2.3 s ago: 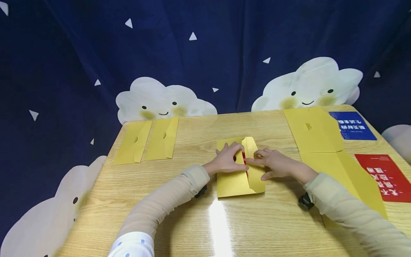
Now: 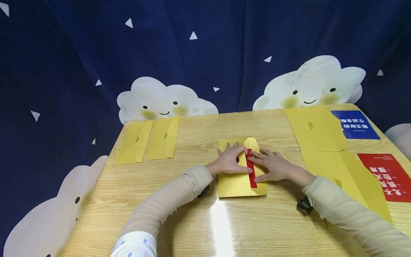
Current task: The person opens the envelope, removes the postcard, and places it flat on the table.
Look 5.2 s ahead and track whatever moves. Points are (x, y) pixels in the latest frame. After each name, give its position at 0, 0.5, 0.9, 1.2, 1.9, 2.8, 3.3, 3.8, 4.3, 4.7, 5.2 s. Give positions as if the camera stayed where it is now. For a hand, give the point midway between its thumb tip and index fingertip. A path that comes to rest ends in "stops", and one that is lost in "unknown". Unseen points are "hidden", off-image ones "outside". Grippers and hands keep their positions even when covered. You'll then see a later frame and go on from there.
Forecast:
red postcard with white lettering: (251, 168) (254, 167) (257, 167) (257, 166) (258, 163) (262, 163) (267, 162) (276, 161) (286, 160) (293, 160) (295, 162)
right hand: (252, 169) (257, 168) (261, 168) (264, 166) (263, 155) (267, 156) (273, 155) (284, 152) (294, 151) (301, 151) (304, 153)

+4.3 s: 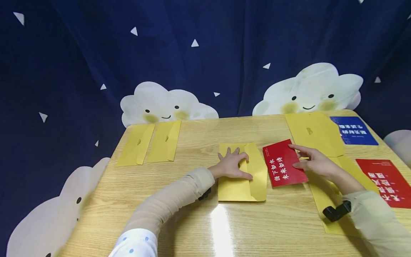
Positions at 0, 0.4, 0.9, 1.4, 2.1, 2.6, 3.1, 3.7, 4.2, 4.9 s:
red postcard with white lettering: (284, 163) (291, 163) (294, 165) (291, 164) (293, 165) (289, 162) (282, 152) (280, 142) (274, 137) (272, 133)
left hand: (252, 169) (252, 169) (253, 168) (245, 171) (239, 189) unknown
right hand: (293, 155) (300, 155) (302, 157) (300, 157) (302, 158) (297, 154) (291, 146) (290, 136) (283, 131) (282, 128)

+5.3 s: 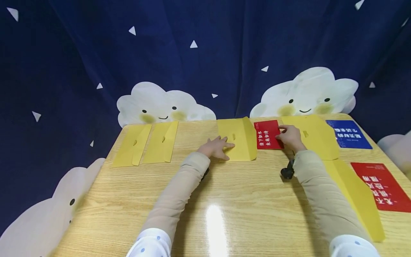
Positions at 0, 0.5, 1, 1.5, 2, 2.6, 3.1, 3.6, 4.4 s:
left hand: (234, 151) (234, 147) (225, 143) (211, 153) (197, 160) (178, 166) (163, 161) (153, 154) (152, 151)
right hand: (279, 131) (277, 129) (272, 134) (264, 148) (248, 156) (224, 159) (204, 155) (189, 150) (173, 150)

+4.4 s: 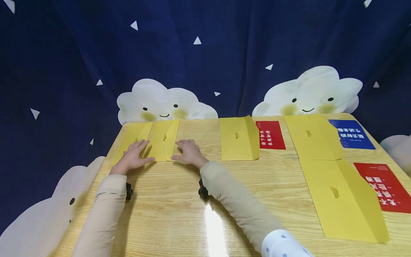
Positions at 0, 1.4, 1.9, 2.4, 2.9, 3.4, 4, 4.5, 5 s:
yellow envelope: (162, 141) (164, 141) (166, 142) (168, 145) (170, 147) (172, 150) (174, 153) (176, 156) (179, 159)
left hand: (154, 150) (158, 154) (160, 155) (162, 158) (164, 161) (166, 164) (168, 168) (170, 171) (173, 175)
right hand: (175, 149) (173, 155) (174, 156) (177, 160) (178, 162) (180, 166) (183, 170) (186, 173) (189, 176)

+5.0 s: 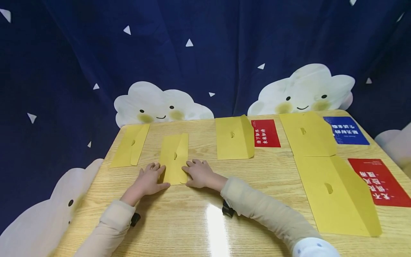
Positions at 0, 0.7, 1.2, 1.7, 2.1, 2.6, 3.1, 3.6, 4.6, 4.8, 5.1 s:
yellow envelope: (174, 158) (176, 163) (179, 166) (179, 166) (179, 167) (181, 172) (184, 178) (186, 182) (192, 191) (194, 193) (196, 195)
left hand: (169, 175) (172, 179) (172, 180) (171, 165) (172, 168) (175, 173) (177, 179) unknown
right hand: (185, 176) (189, 181) (190, 181) (187, 166) (188, 168) unknown

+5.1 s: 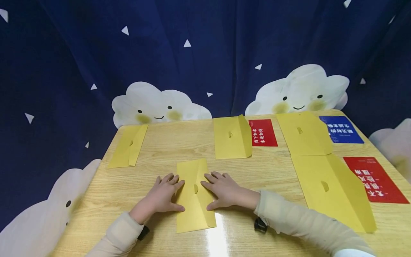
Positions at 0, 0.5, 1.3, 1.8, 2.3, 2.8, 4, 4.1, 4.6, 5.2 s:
yellow envelope: (195, 194) (200, 197) (211, 200) (219, 200) (228, 198) (235, 198) stops
left hand: (186, 195) (191, 197) (201, 200) (209, 199) (217, 198) (223, 197) (241, 189) stops
right hand: (206, 195) (211, 198) (223, 201) (232, 201) (241, 201) (247, 200) unknown

